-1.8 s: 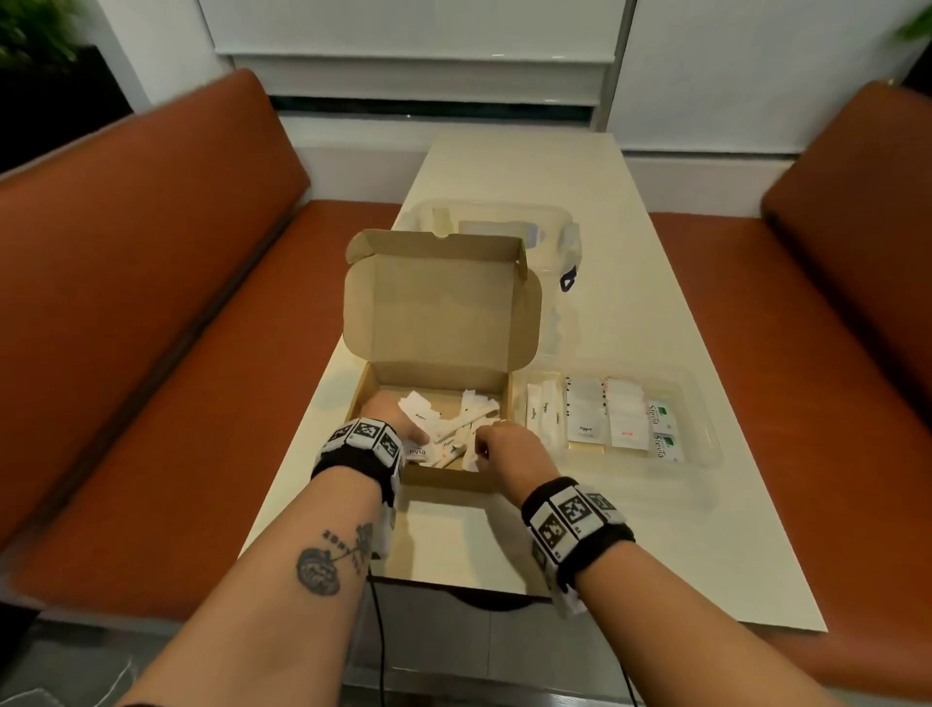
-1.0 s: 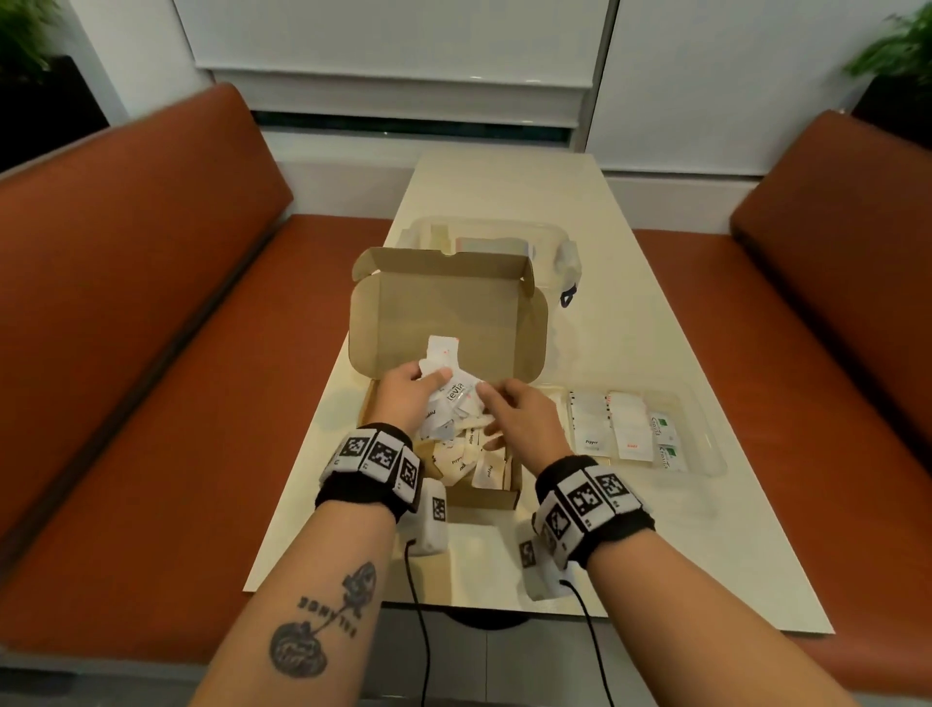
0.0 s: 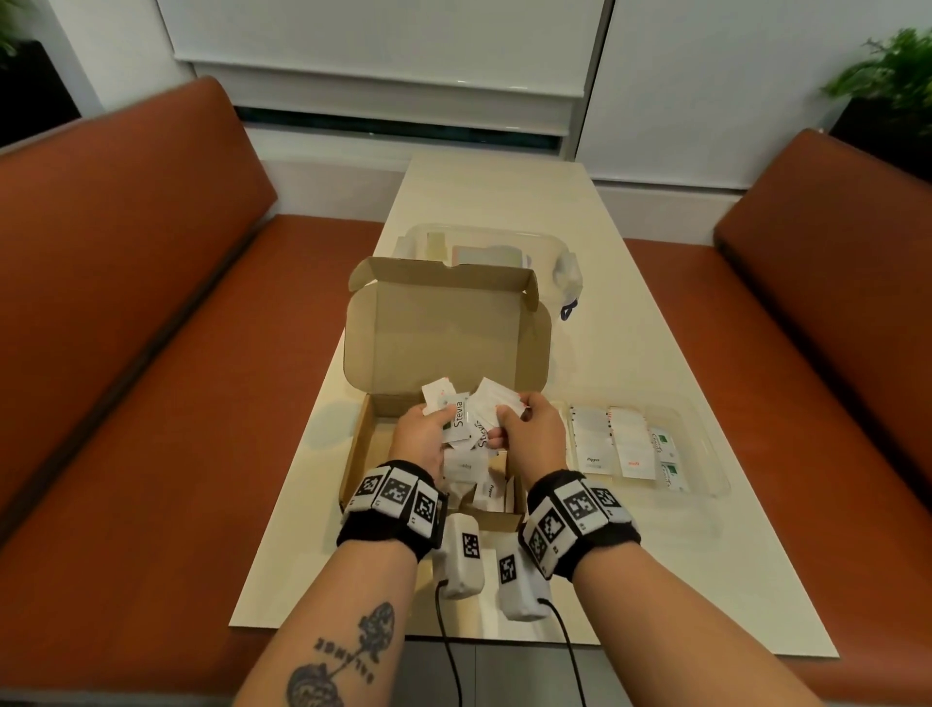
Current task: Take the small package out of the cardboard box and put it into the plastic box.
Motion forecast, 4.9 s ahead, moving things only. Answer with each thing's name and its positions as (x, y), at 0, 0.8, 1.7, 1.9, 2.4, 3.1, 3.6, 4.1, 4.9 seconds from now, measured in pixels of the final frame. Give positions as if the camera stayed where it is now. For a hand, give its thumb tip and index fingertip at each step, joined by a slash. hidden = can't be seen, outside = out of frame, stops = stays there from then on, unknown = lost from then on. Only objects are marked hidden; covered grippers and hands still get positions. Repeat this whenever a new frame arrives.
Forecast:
bunch of small white packets: (466, 414) (486, 410) (582, 423) (583, 420) (602, 434) (581, 417) stops
white packet with red print: hidden hidden (604, 432) (616, 440) (630, 431) (634, 455) (630, 463) (628, 461) hidden
left hand: (453, 410)/(455, 408) (494, 414)/(490, 390) (591, 416)/(577, 403) (594, 414)/(586, 402) (627, 439)/(607, 418) (594, 420)/(585, 401) (593, 420)/(581, 402) (593, 421)/(580, 403) (602, 428)/(586, 407)
right hand: (505, 408)/(509, 395) (542, 389)/(543, 383) (617, 432)/(619, 428) (634, 435)/(626, 427) (625, 424)/(642, 414) (656, 446)/(646, 447) (638, 459)/(633, 451) (637, 464)/(644, 457) (607, 424)/(604, 406)

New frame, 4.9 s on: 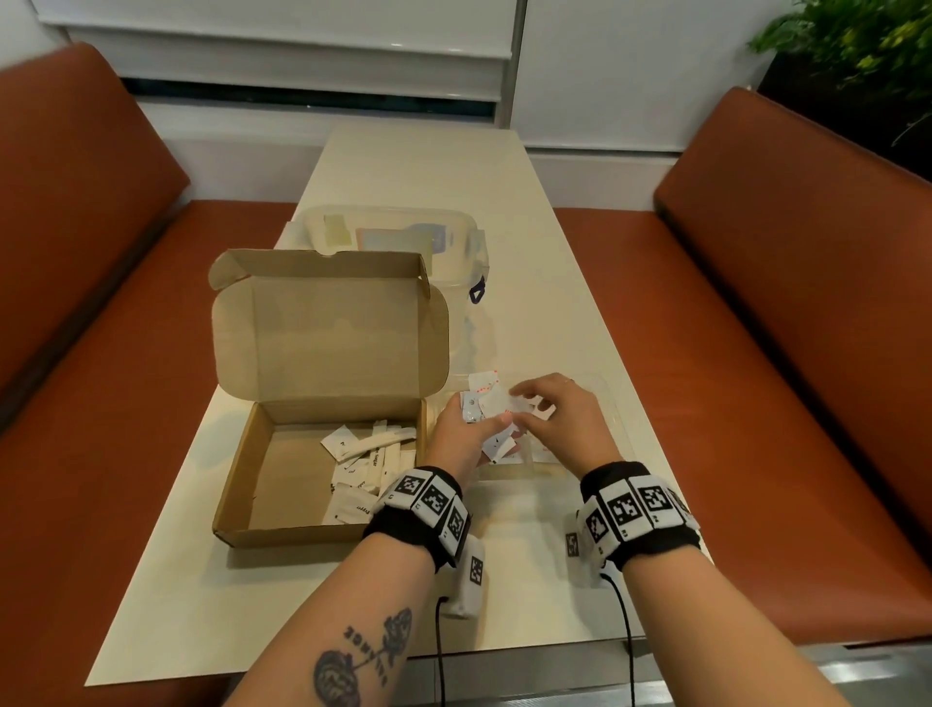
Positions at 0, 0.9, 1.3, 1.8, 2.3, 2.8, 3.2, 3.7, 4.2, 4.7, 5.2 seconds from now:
white packet with red print: (508, 404) (526, 394) (522, 411) (552, 428) (543, 447) (543, 447) (544, 446) hidden hidden hidden hidden
white packet with red print: hidden hidden hidden hidden hidden hidden hidden (510, 410) (523, 404) (516, 408) (544, 432)
right hand: (513, 414)/(510, 395) (520, 403)/(535, 411) (527, 394)/(528, 394) (561, 419)/(568, 420) (550, 447)/(560, 449) (564, 448)/(567, 449) (556, 441)/(564, 438) (526, 411)/(525, 413) (533, 413)/(541, 413) (526, 399)/(526, 394) (562, 427)/(567, 424)

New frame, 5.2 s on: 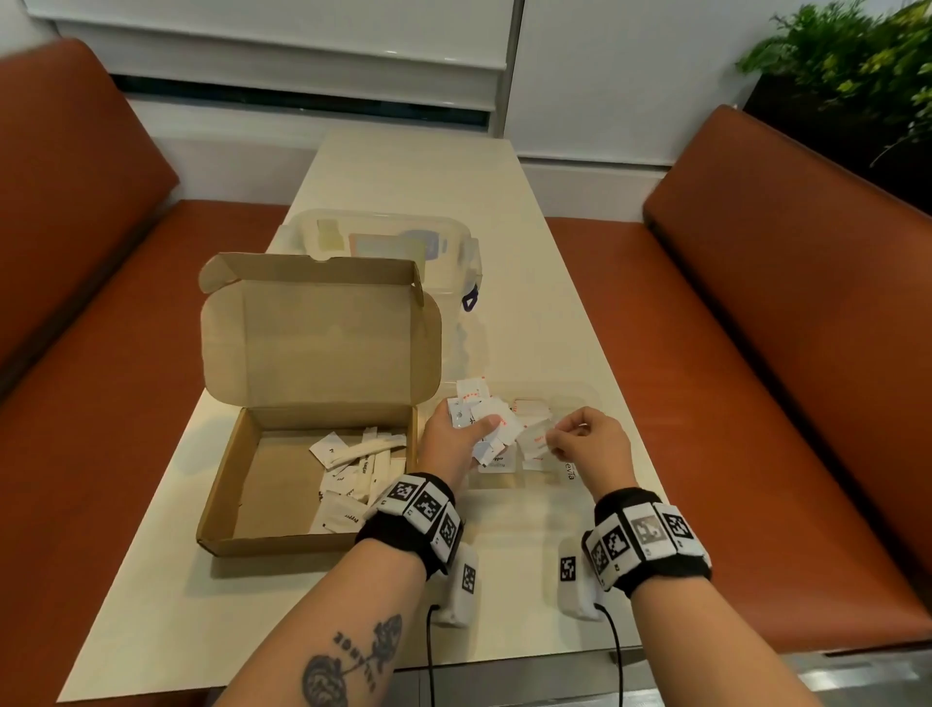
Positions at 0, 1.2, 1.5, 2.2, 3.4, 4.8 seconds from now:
white packet with red print: hidden hidden hidden (517, 420) (537, 452) (530, 452)
right hand: (553, 436)/(558, 433) (542, 449)/(545, 451) (541, 456)/(549, 451) (535, 424)/(535, 424) (551, 448)/(550, 449) (534, 456)/(545, 455)

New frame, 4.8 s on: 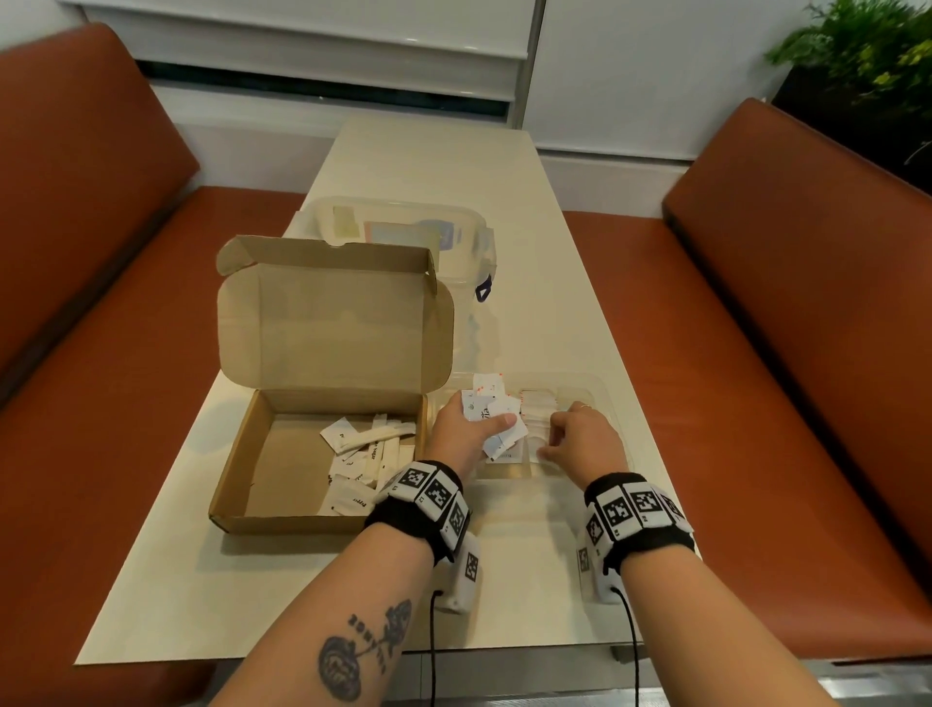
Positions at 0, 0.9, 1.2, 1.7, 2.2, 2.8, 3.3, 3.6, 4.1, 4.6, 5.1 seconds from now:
white packet with red print: hidden (521, 416) (542, 405) (539, 413) (539, 412) (540, 451) (542, 452) hidden hidden hidden hidden
white packet with red print: hidden hidden hidden hidden hidden hidden hidden (519, 391) (529, 391) (545, 397) (532, 411)
left hand: (512, 417)/(494, 399) (496, 401)/(493, 395) (514, 411)/(504, 398) (527, 428)/(512, 403) (507, 410)/(495, 393) (504, 410)/(494, 392) (510, 414)/(501, 394) (527, 426)/(517, 403) (517, 427)/(508, 405) (516, 401)/(514, 392) (510, 417)/(496, 396)
right hand: (543, 449)/(554, 448) (538, 421)/(535, 416) (553, 420)/(550, 421) (538, 401)/(536, 388) (551, 412)/(555, 406) (550, 456)/(558, 450) (546, 444)/(560, 438) (534, 382)/(530, 381) (549, 383)/(545, 392) (563, 395)/(565, 398) (551, 402)/(549, 396)

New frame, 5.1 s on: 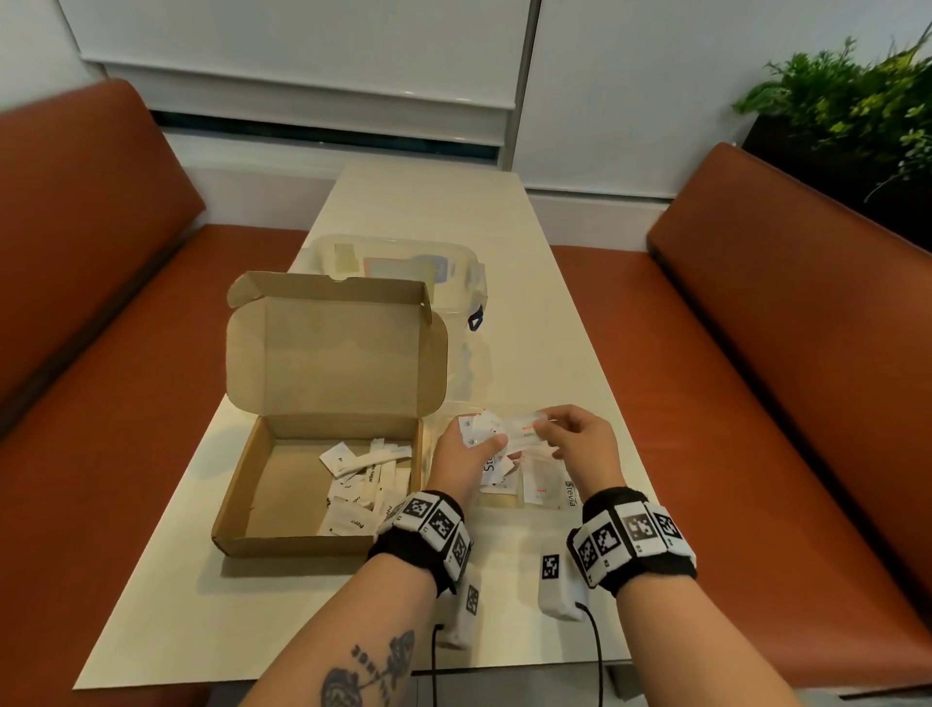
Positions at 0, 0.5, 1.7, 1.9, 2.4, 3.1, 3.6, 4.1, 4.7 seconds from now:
white packet with red print: (523, 433) (541, 480) (536, 481) (537, 482) hidden hidden hidden hidden hidden
white packet with red print: hidden (503, 425) (506, 430) (508, 431) (512, 438) (537, 471) (535, 483) stops
right hand: (540, 424)/(538, 418) (562, 479)/(562, 480) (550, 480)/(551, 468) (547, 477)/(551, 472) (522, 428)/(524, 421) (551, 475)/(555, 479) (548, 476)/(544, 471) (541, 479)/(539, 483) (530, 465)/(547, 468)

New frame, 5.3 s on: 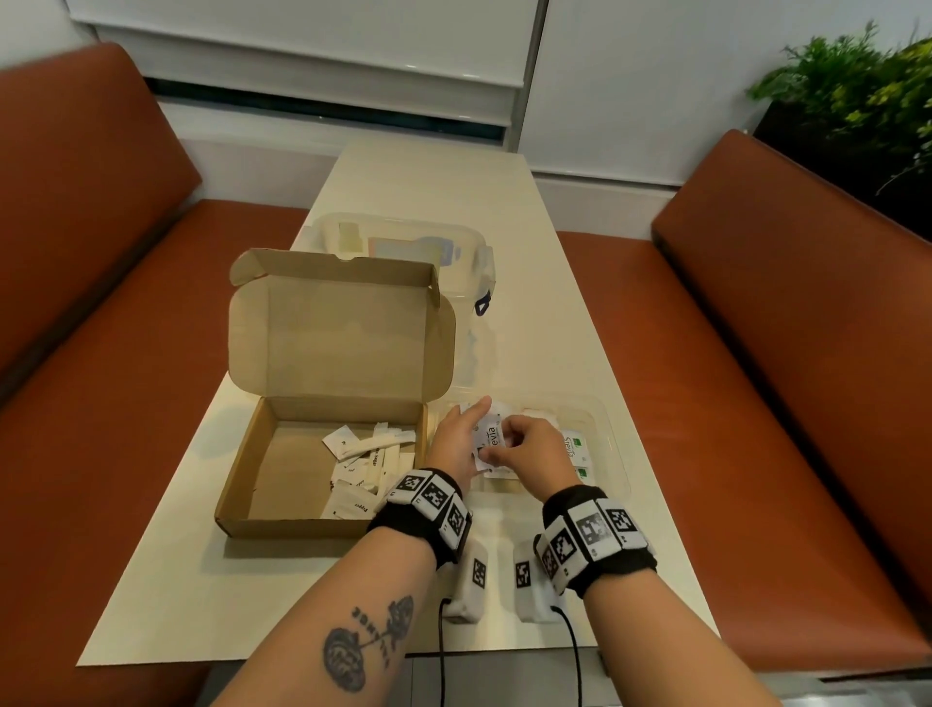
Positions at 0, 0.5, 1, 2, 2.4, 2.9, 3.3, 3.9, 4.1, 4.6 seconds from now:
bunch of small white packets: (486, 431) (486, 433) (486, 433) (488, 434) (490, 432) (491, 436) (509, 452) (498, 441) (493, 440) (480, 432)
white packet with green print: (492, 434) (554, 428) (574, 452) (570, 443) hidden hidden hidden hidden hidden hidden
white packet with red print: hidden hidden hidden hidden hidden (506, 432) (530, 437) (527, 426) (537, 430) (534, 464)
left hand: (488, 399)/(473, 405) (489, 413)/(487, 408) (488, 412)/(487, 406) (493, 413)/(490, 407) (504, 417)/(490, 403) (497, 419)/(493, 410) (527, 427)/(520, 427) (516, 436)/(505, 419) (507, 433)/(497, 417) (491, 421)/(482, 406)
right hand: (482, 456)/(507, 451) (556, 423)/(555, 408) (597, 446)/(580, 439) (583, 457)/(582, 459) (540, 415)/(535, 419) (517, 423)/(519, 430) (539, 422)/(534, 419) (538, 433)/(541, 431) (556, 422)/(551, 421) (552, 464)/(543, 466)

